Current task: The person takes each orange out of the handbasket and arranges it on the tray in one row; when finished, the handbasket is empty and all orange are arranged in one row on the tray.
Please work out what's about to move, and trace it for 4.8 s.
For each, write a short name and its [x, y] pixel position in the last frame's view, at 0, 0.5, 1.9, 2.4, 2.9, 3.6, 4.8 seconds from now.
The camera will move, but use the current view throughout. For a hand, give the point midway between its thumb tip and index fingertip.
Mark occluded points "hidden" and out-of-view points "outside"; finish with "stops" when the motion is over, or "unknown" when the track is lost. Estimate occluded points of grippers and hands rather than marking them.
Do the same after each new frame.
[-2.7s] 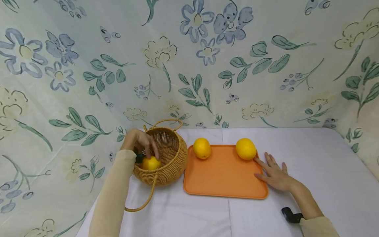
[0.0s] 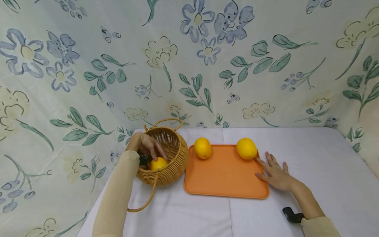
orange: [158, 165] [157, 166] [157, 169] [158, 165] [164, 155] [162, 130] [211, 129]
left hand: [165, 161] [164, 162] [164, 166] [166, 162] [168, 150] [158, 127] [214, 128]

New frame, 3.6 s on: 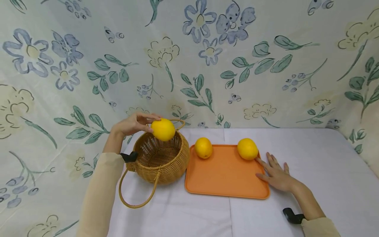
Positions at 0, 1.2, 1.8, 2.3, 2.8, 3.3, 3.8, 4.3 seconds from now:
orange: [163, 130] [212, 129] [226, 143] [228, 147] [228, 149] stops
left hand: [159, 127] [215, 128] [230, 141] [235, 147] [234, 147] [235, 150] stops

